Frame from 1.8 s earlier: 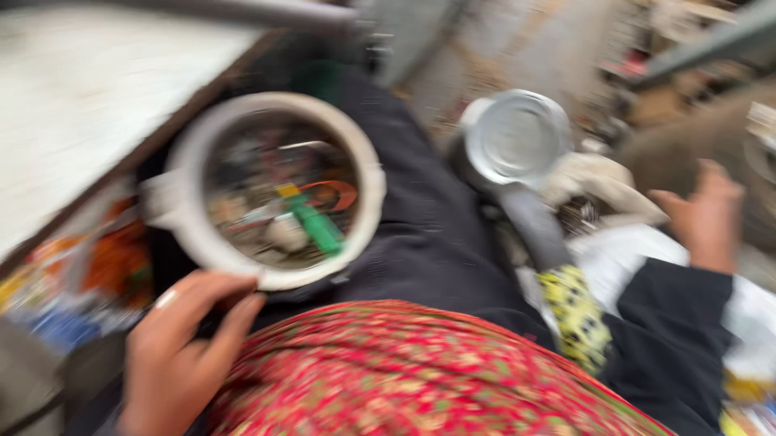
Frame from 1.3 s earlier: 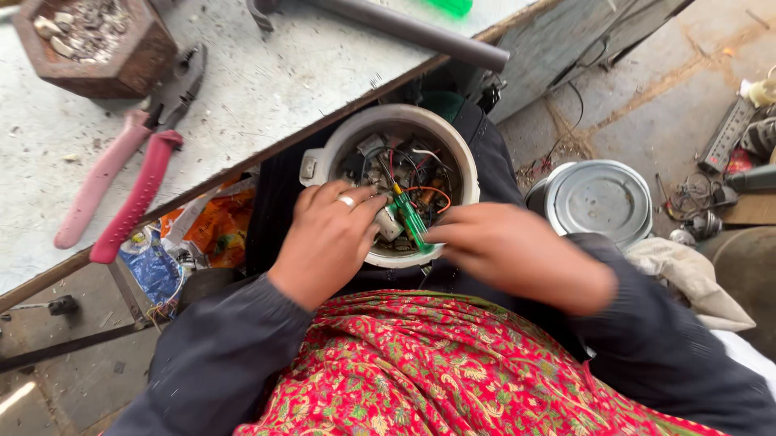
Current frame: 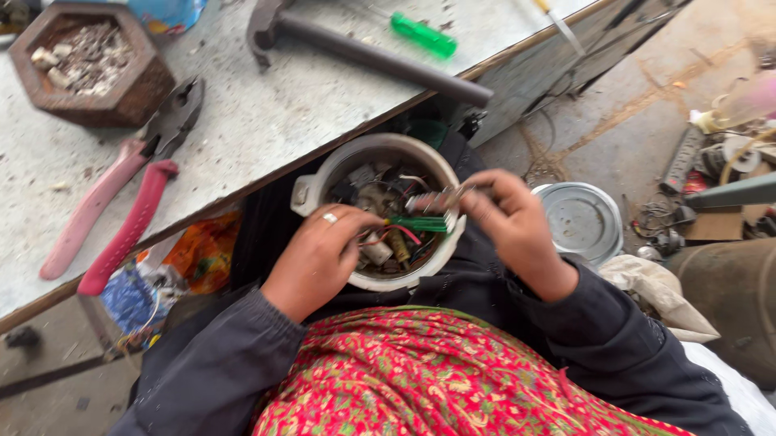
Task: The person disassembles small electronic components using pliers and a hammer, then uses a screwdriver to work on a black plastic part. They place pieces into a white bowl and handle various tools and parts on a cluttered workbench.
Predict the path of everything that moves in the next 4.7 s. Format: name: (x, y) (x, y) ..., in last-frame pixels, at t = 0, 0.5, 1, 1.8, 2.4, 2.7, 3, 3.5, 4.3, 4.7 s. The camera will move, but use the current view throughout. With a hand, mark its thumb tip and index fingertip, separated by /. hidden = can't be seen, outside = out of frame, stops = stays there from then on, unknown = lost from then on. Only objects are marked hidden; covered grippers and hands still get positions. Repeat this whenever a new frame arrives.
pink-handled pliers: (133, 184) (133, 184) (133, 184) (133, 184) (133, 184) (133, 184) (133, 184) (133, 184) (160, 152) (247, 237)
small metal and white ceramic component: (439, 200) (502, 121) (476, 181) (421, 251) (419, 266) (414, 265) (414, 269) (422, 280) (444, 252) (464, 235)
left hand: (356, 238)/(377, 221) (374, 248)/(385, 222) (382, 248)/(384, 216) (393, 261)/(398, 240) (398, 275)/(396, 258) (401, 284)/(401, 264) (399, 293)/(399, 273) (398, 294)/(407, 269) (188, 189)/(105, 168) (281, 252)/(257, 246)
right hand: (468, 198)/(464, 188) (514, 126)/(520, 121) (471, 196)/(477, 182) (446, 254)/(448, 227) (431, 274)/(434, 258) (428, 276)/(429, 257) (430, 284)/(426, 264) (433, 286)/(429, 268) (460, 252)/(449, 252) (482, 236)/(454, 224)

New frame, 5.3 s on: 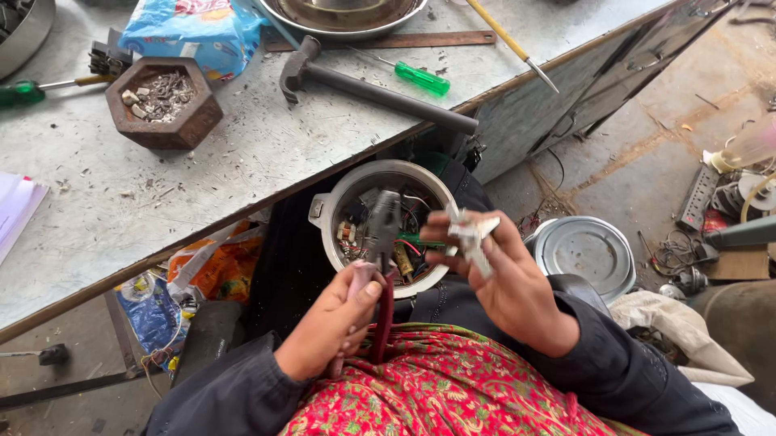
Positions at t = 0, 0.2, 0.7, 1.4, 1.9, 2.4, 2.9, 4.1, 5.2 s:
pink-handled pliers: (372, 281) (387, 282) (383, 287) (397, 300) (388, 300) (368, 294) (369, 287) (377, 287) (382, 293)
small metal and white ceramic component: (470, 236) (454, 235) (445, 241) (453, 245) (425, 250) (398, 227) (396, 219) (446, 237) (441, 246)
left hand: (371, 288)/(382, 282) (387, 295)/(393, 293) (380, 308)/(400, 297) (395, 338)/(415, 316) (408, 327)/(411, 318) (389, 311)/(393, 309) (391, 303)/(393, 302) (389, 313)/(413, 275) (388, 319)/(407, 295)
right hand: (486, 240)/(460, 221) (475, 233)/(450, 219) (463, 245)/(448, 223) (456, 263)/(471, 254) (429, 271)/(442, 251) (428, 256)/(433, 224) (426, 252)/(422, 229) (455, 226)/(456, 221) (458, 247)/(464, 228)

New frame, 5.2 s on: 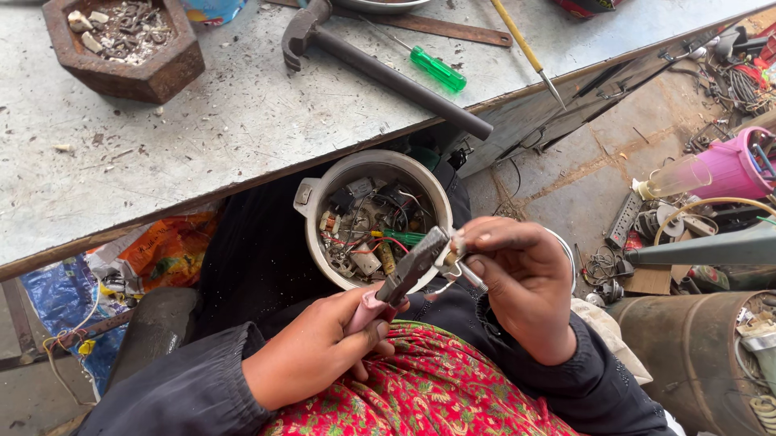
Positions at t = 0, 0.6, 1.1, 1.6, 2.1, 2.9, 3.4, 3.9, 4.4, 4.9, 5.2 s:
pink-handled pliers: (381, 302) (378, 313) (353, 282) (338, 276) (349, 248) (349, 248) (349, 248) (349, 248) (349, 248) (346, 257) (372, 262)
small metal and white ceramic component: (456, 259) (452, 268) (377, 268) (396, 267) (380, 290) (384, 293) (389, 297) (388, 310) (347, 249) (354, 257) (340, 236)
left hand: (382, 329)/(403, 304) (391, 338)/(401, 320) (370, 303)/(374, 294) (355, 281)/(340, 263) (363, 309)/(358, 281) (361, 312)/(355, 304) (344, 345)/(360, 319) (361, 357)/(376, 343) (323, 273)/(322, 259) (336, 277)/(329, 264) (313, 260)/(311, 245)
right hand: (473, 262)/(484, 244) (468, 255)/(470, 239) (407, 292)/(395, 266) (423, 284)/(420, 260) (412, 299)/(407, 271) (410, 312)/(414, 296) (404, 335)/(402, 269) (407, 323)/(391, 288) (390, 292)/(383, 270) (351, 299)/(383, 284) (384, 281)/(386, 273)

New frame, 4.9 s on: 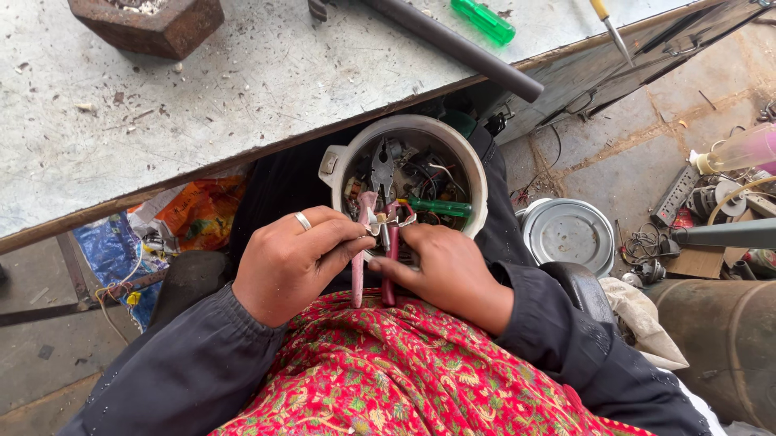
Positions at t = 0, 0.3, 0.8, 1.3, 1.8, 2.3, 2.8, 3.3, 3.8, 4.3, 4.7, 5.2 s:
pink-handled pliers: (376, 226) (403, 232) (441, 254) (426, 276) (447, 278) (457, 279) (463, 276) (448, 294) (451, 299) (465, 294) (472, 294) (471, 299)
small metal and white ceramic component: (383, 226) (370, 204) (350, 213) (367, 225) (380, 236) (400, 238) (390, 232) (384, 230) (382, 244) (377, 246) (377, 245) (385, 262)
left hand: (364, 247)/(358, 233) (341, 228)/(340, 213) (345, 225)/(329, 220) (357, 254)/(364, 235) (368, 281)/(387, 262) (385, 254)/(385, 218) (378, 242)/(383, 226) (368, 241)/(368, 228) (366, 250)/(369, 234) (362, 258)/(356, 244) (368, 261)/(360, 249) (380, 273)/(393, 281)
right hand: (378, 269)/(411, 255) (412, 252)/(414, 244) (493, 294)/(472, 261) (478, 324)/(452, 285) (451, 314)/(441, 250) (455, 312)/(446, 245) (458, 314)/(458, 239) (475, 306)/(442, 253) (460, 308)/(441, 252) (452, 313)/(438, 250) (440, 342)/(436, 243) (451, 319)/(431, 249)

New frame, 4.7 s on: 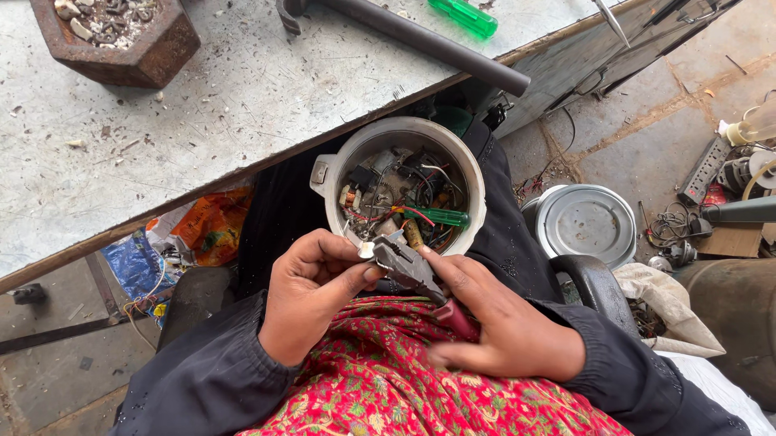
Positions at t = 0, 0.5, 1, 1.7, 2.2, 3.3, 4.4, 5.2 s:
pink-handled pliers: (451, 308) (458, 310) (478, 281) (466, 286) (468, 276) (491, 315) (473, 314) (469, 300)
small metal and white ceramic component: (373, 252) (380, 271) (421, 217) (394, 224) (409, 213) (408, 263) (397, 279) (393, 261)
left hand: (365, 269)/(357, 258) (375, 282)/(390, 289) (382, 284)/(389, 259) (394, 254)/(382, 223) (410, 230)/(386, 237) (395, 272)/(400, 225) (380, 247)/(388, 274) (374, 228)/(402, 257)
right hand: (442, 348)/(430, 248) (453, 324)/(426, 254) (460, 315)/(444, 239) (469, 320)/(458, 306) (462, 316)/(446, 266) (484, 323)/(461, 268) (469, 324)/(451, 268) (463, 310)/(451, 255)

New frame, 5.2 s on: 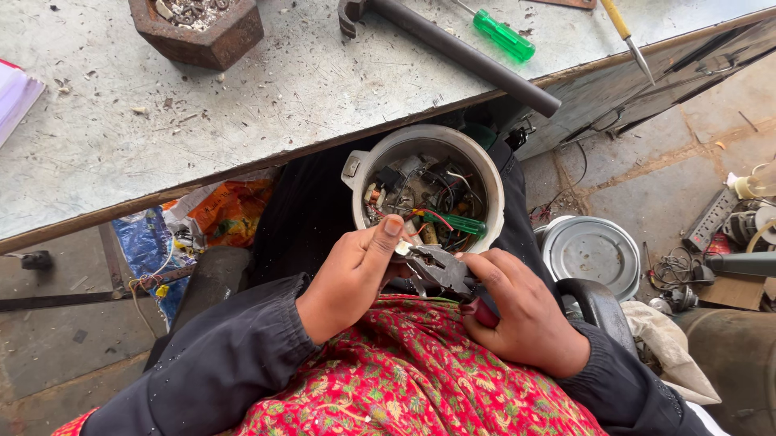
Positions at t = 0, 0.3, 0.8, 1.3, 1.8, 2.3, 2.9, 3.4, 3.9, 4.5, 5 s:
pink-handled pliers: (478, 303) (485, 306) (481, 300) (481, 314) (478, 311) (480, 314) (479, 321) (477, 318) (472, 322) stops
small metal and white ceramic component: (409, 256) (417, 241) (413, 238) (409, 236) (409, 238) (411, 249) (411, 250) (412, 242) (402, 271) (385, 285) (395, 288)
left hand: (395, 221)/(417, 253) (422, 264)/(428, 262) (400, 255)/(401, 231) (393, 246)/(399, 225) (392, 246)/(398, 225) (397, 258)/(407, 233) (403, 265)/(416, 270) (410, 259)/(416, 266) (388, 238)/(398, 272) (389, 247)/(386, 288) (394, 239)/(392, 286)
right hand: (470, 312)/(464, 256) (476, 330)/(461, 260) (478, 328)/(454, 270) (484, 313)/(461, 267) (478, 315)/(460, 266) (481, 316)/(461, 267) (486, 322)/(461, 275) (459, 352)/(452, 260) (465, 342)/(453, 276) (464, 351)/(447, 285) (469, 345)/(452, 280)

